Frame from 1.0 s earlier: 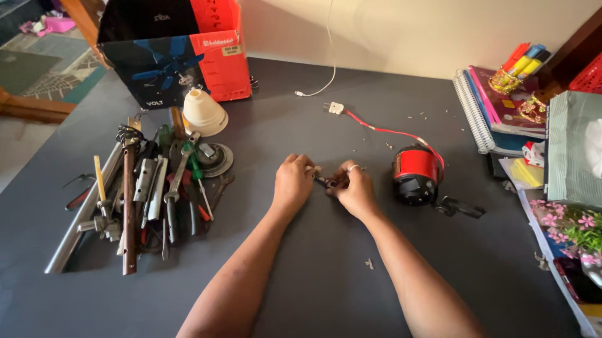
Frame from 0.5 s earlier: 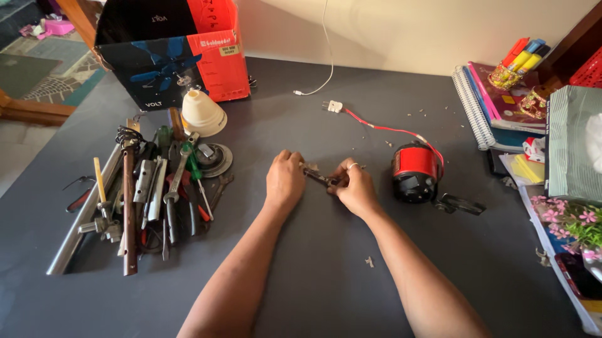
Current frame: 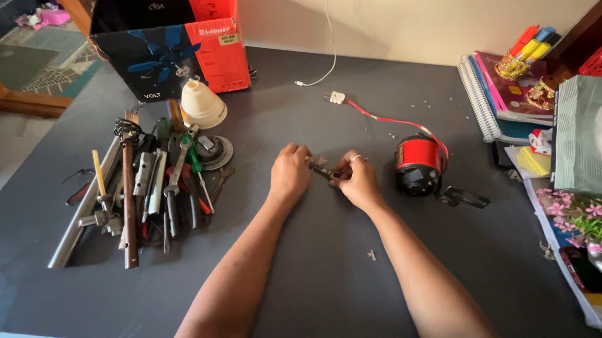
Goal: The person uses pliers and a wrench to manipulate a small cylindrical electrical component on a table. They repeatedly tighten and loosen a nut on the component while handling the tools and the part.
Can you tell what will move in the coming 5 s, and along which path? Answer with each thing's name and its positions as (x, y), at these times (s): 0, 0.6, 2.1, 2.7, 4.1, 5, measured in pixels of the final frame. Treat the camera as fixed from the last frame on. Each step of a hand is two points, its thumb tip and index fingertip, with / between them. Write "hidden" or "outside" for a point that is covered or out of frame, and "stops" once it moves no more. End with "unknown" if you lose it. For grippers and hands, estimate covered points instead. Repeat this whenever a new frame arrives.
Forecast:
small metal wrench: (317, 168) (321, 170) (315, 172) (295, 160) (300, 156) (315, 164)
left hand: (307, 160)/(310, 156) (314, 167)/(317, 162) (304, 163)/(306, 158) (318, 166)/(321, 163) (323, 166)/(328, 158) (305, 157)/(307, 154)

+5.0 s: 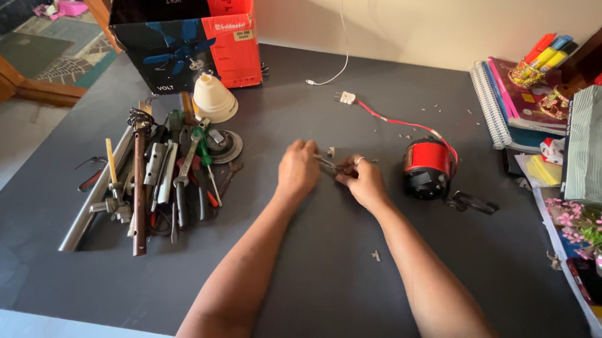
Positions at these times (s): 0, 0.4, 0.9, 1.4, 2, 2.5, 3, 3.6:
small metal wrench: (324, 162) (309, 153) (306, 157) (306, 157) (306, 153) (310, 152) (328, 164) (315, 150)
left hand: (314, 155)/(316, 152) (330, 165)/(334, 161) (332, 166)/(335, 161) (333, 168)/(336, 162) (330, 168)/(334, 162) (329, 167)/(331, 162) (329, 163)/(330, 159) (337, 166)/(337, 161)

